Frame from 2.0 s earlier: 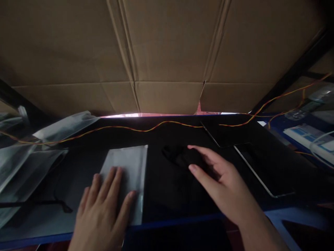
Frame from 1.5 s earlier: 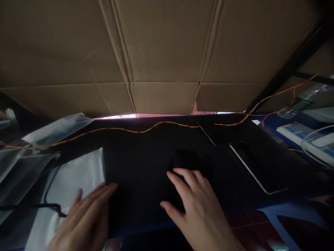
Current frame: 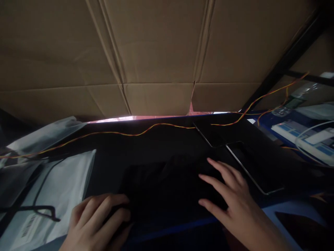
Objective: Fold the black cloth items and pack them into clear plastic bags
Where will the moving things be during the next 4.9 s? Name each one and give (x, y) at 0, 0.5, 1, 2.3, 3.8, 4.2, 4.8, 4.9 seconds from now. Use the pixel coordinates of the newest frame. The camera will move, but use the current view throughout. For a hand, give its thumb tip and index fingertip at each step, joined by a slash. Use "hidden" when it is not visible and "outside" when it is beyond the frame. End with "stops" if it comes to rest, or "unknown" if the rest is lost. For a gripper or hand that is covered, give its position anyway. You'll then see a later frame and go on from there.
black cloth: (167, 192) (173, 196) (170, 198) (165, 201) (174, 185) (176, 187) (182, 182) (184, 180)
right hand: (206, 189)/(203, 177) (218, 196)/(210, 192) (209, 190)/(198, 187) (169, 168)/(166, 151) (224, 200)/(214, 185) (221, 165)/(215, 162) (213, 164)/(205, 153) (225, 164)/(224, 153)

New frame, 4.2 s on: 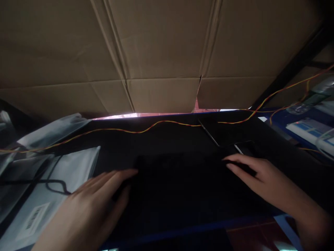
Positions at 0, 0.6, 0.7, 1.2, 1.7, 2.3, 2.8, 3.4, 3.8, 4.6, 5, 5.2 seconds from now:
clear plastic zip bag: (60, 192) (60, 192) (60, 192) (60, 192) (60, 192) (60, 192) (60, 192) (60, 192) (60, 192) (60, 192) (60, 192) (67, 192)
black cloth: (180, 188) (186, 182) (188, 180) (177, 183) (170, 171) (174, 172) (175, 173) (164, 174) (163, 176) (162, 175) (170, 180) (173, 184)
right hand: (230, 167)/(222, 163) (220, 165)/(212, 153) (235, 165)/(234, 154) (201, 169)/(196, 162) (183, 162)/(180, 151) (195, 159)/(201, 154) (197, 165)/(204, 163) (157, 183)/(160, 164) (157, 209)/(156, 181) (156, 187)/(151, 166) (158, 225)/(162, 170) (159, 236)/(161, 181)

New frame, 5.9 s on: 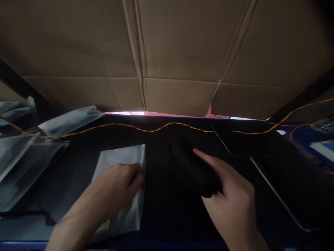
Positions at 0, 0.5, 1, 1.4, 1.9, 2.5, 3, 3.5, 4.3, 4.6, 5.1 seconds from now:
clear plastic zip bag: (117, 188) (139, 181) (134, 181) (140, 176) (148, 182) (150, 189) (153, 194) (147, 198) (152, 197) (149, 200) (158, 192)
black cloth: (193, 169) (168, 182) (163, 176) (165, 176) (146, 188) (147, 196) (148, 202) (147, 201) (151, 200) (149, 200) (158, 193)
left hand: (139, 174)/(134, 188) (155, 169)/(154, 184) (157, 171)/(158, 183) (159, 173)/(164, 180) (155, 186)/(162, 167) (166, 220)/(169, 167) (157, 230)/(164, 177) (153, 203)/(159, 167) (159, 207)/(164, 169) (177, 161)/(177, 154) (177, 146)/(173, 154)
right hand: (208, 170)/(194, 155) (183, 187)/(167, 175) (159, 199)/(149, 187) (158, 194)/(147, 180) (144, 193)/(134, 173) (136, 203)/(134, 193) (146, 224)/(139, 220) (170, 215)/(161, 198) (184, 224)/(175, 225) (185, 159)/(190, 166) (177, 149)/(183, 156)

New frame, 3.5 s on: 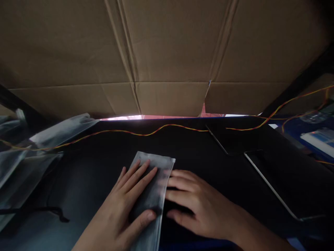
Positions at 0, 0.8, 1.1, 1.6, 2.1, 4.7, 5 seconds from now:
clear plastic zip bag: (146, 202) (150, 206) (147, 209) (155, 190) (154, 190) (106, 173) (106, 173)
black cloth: (146, 206) (148, 210) (147, 209) (155, 191) (153, 191) (113, 172) (113, 172)
left hand: (150, 208)/(154, 171) (157, 211)/(159, 173) (172, 164)/(173, 157) (172, 149)/(168, 157) (170, 144)/(165, 157) (165, 172)/(168, 156) (175, 165)/(169, 143)
right hand: (167, 218)/(158, 202) (182, 226)/(173, 227) (180, 161)/(186, 167) (172, 151)/(179, 158) (171, 170)/(173, 161) (175, 179)/(174, 151) (176, 174)/(176, 146)

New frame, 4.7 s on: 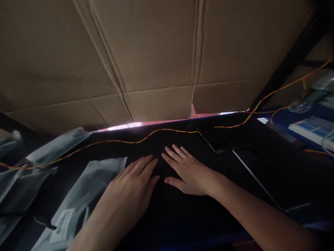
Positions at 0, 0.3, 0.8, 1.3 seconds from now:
left hand: (151, 177)/(155, 161) (165, 169)/(159, 148) (161, 170)/(161, 149) (158, 166)/(158, 146)
right hand: (162, 183)/(163, 155) (163, 178)/(165, 150) (164, 174)/(166, 150) (164, 174)/(166, 150)

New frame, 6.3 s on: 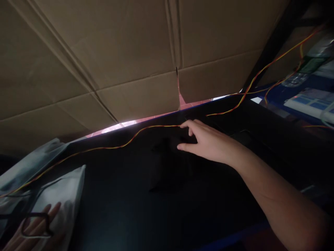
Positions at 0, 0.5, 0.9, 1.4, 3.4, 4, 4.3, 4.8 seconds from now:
clear plastic zip bag: (88, 212) (46, 215) stops
black cloth: (170, 164) (168, 163) (149, 173) (159, 183) (149, 195) (147, 190) (155, 188) (154, 192)
right hand: (178, 147)/(181, 136) (153, 198)/(154, 181) (164, 155)/(166, 150) (172, 146)/(171, 133) (167, 186)/(164, 185) (161, 162)/(153, 147) (167, 167)/(161, 150) (156, 180)/(152, 155)

